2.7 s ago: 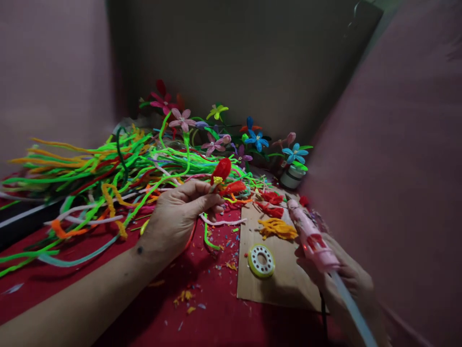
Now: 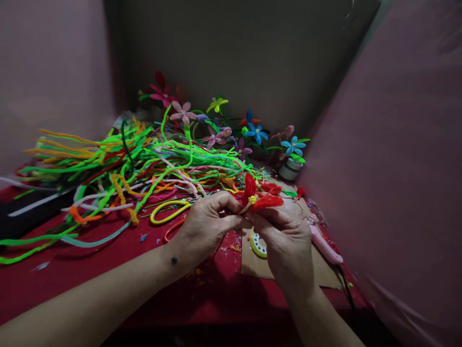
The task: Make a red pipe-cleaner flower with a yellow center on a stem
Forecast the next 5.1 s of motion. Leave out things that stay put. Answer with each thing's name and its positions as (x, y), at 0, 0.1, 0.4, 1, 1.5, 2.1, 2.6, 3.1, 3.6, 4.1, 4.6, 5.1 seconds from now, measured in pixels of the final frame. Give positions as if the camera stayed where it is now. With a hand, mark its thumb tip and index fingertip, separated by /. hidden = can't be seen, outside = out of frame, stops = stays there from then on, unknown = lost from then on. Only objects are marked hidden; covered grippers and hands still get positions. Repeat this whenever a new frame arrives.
red pipe-cleaner flower on stem: (252, 200) (253, 200) (253, 203) (254, 204) (254, 206) (258, 206) (260, 202) (258, 202) (233, 172) (231, 174) (234, 183) (245, 188)
red pipe-cleaner petal: (269, 201) (270, 202) (270, 203) (272, 202) (270, 203) (276, 204) (271, 195) (269, 192) (244, 167) (241, 170) (243, 179) (253, 184)
red pipe-cleaner petal: hidden hidden hidden hidden hidden hidden hidden hidden (274, 187) (272, 187) (265, 191) (261, 197)
left hand: (252, 219)/(243, 220) (252, 220)/(242, 222) (249, 223)/(243, 230) (254, 225)/(247, 231) (256, 229)/(253, 220) (254, 221)/(247, 223) (257, 218)/(248, 216) (254, 216)/(246, 220) (235, 191)/(227, 196) (231, 193)/(226, 196) (239, 199)/(236, 197) (247, 208)/(239, 204)
right hand: (250, 214)/(247, 208) (250, 215)/(248, 209) (247, 217)/(251, 214) (246, 218)/(246, 214) (251, 219)/(252, 216) (256, 219)/(254, 214) (252, 217)/(253, 211) (250, 216)/(251, 214) (283, 184)/(278, 182) (282, 186)/(277, 185) (273, 193)/(274, 182) (272, 201)/(271, 191)

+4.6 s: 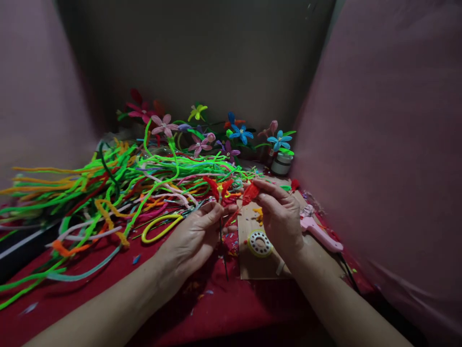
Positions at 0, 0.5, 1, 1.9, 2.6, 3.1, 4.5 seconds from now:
pink hot glue gun: (318, 230) (318, 230) (310, 222) (256, 181) (253, 195) (251, 195) hidden
red pipe-cleaner flower on stem: (219, 190) (229, 194) (223, 190) (185, 167) (196, 173) (198, 174) (193, 170)
red pipe-cleaner petal: (227, 184) (237, 188) (232, 185) (190, 159) (199, 164) (201, 165) (196, 161)
red pipe-cleaner petal: (250, 193) (248, 199) (240, 191) (202, 166) (210, 172) (211, 173) (208, 169)
left hand: (225, 205)/(223, 204) (234, 214)/(226, 211) (224, 210)/(223, 205) (193, 182)/(189, 183) (201, 185)/(198, 188) (203, 188)/(199, 191) (198, 185)/(197, 185)
right hand: (259, 194)/(258, 183) (258, 202)/(257, 191) (317, 232)/(316, 216) (259, 197)/(252, 215) (253, 211)/(248, 226) (249, 209)/(245, 222) unknown

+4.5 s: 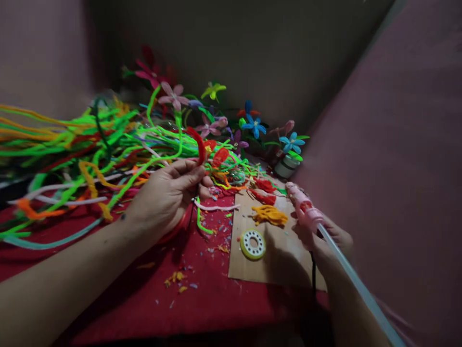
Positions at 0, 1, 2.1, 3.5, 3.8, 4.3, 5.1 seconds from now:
red pipe-cleaner flower on stem: (204, 154) (227, 179) (237, 188) (241, 194) (243, 196) (225, 168) (227, 174)
red pipe-cleaner petal: (210, 146) (238, 173) (241, 175) (242, 179) (244, 180) (233, 162) (235, 170)
red pipe-cleaner petal: (220, 157) (248, 186) (256, 188) (259, 196) (260, 196) (243, 168) (243, 175)
left hand: (205, 173)/(205, 173) (227, 200)/(226, 201) (236, 206)/(231, 209) (237, 213)/(229, 217) (237, 216)/(232, 213) (229, 195)/(223, 200) (228, 197)/(220, 198)

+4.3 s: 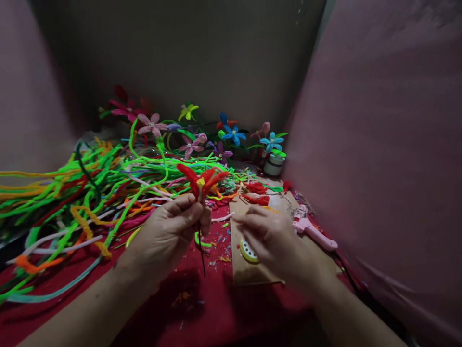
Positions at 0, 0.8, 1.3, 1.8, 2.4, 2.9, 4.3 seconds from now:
red pipe-cleaner flower on stem: (201, 182) (207, 186) (209, 188) (209, 188) (214, 194) (213, 196) (217, 198)
red pipe-cleaner petal: (207, 175) (215, 180) (216, 181) (217, 182) (224, 187) hidden hidden
red pipe-cleaner petal: (217, 178) (223, 184) (225, 187) (226, 187) (231, 194) (227, 195) (231, 198)
red pipe-cleaner petal: (256, 188) (256, 187) (259, 184) (261, 184) (242, 212) (233, 210) (236, 207)
left hand: (210, 206)/(205, 211) (212, 207)/(206, 210) (214, 209)/(206, 210) (214, 209)/(208, 208) (219, 213)/(218, 206) (220, 214)/(216, 211) (224, 216)/(223, 217)
right hand: (245, 223)/(231, 222) (263, 188)/(263, 188) (270, 186)/(267, 188) (267, 182)/(272, 184) (249, 204)/(246, 205) (243, 204)/(239, 201) (233, 211)/(233, 224)

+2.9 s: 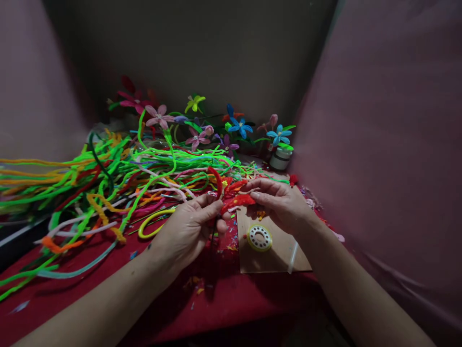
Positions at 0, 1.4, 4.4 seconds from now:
pink hot glue gun: (318, 214) (318, 214) (260, 205)
red pipe-cleaner flower on stem: (222, 186) (225, 188) (197, 173)
red pipe-cleaner petal: (240, 200) (244, 198) (213, 172)
left hand: (228, 204)/(224, 201) (233, 205)/(232, 207) (203, 185)/(201, 185)
right hand: (251, 194)/(247, 192) (241, 201)/(241, 214) (257, 223)/(252, 213)

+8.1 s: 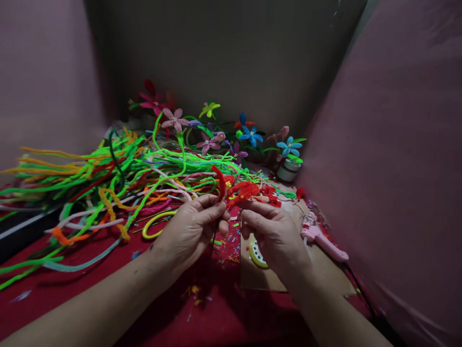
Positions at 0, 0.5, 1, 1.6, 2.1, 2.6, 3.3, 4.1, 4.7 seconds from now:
red pipe-cleaner flower on stem: (224, 187) (228, 193) (232, 195) (236, 200) (242, 206) (245, 213) (218, 182) (222, 183) (224, 187)
red pipe-cleaner petal: hidden hidden hidden hidden (234, 193) (239, 196) (216, 171) (221, 173) (224, 178)
red pipe-cleaner petal: (246, 192) (249, 194) (252, 197) (255, 198) (264, 209) (267, 219) (236, 176) (239, 181) (240, 184)
red pipe-cleaner petal: hidden hidden hidden hidden hidden hidden (270, 190) (267, 189) (262, 205)
left hand: (229, 206)/(225, 204) (234, 211)/(231, 211) (233, 214)/(224, 217) (238, 227)/(229, 225) (238, 238)/(236, 227) (242, 239)/(251, 233) (230, 207)/(228, 209) (229, 210)/(226, 209) (231, 208)/(234, 202)
right hand: (241, 214)/(236, 212) (233, 208)/(235, 214) (234, 213)/(232, 215) (232, 222)/(235, 215) (237, 231)/(252, 226) (242, 235)/(242, 226) (294, 180)/(290, 178) (282, 188)/(277, 188) (271, 208)/(263, 194)

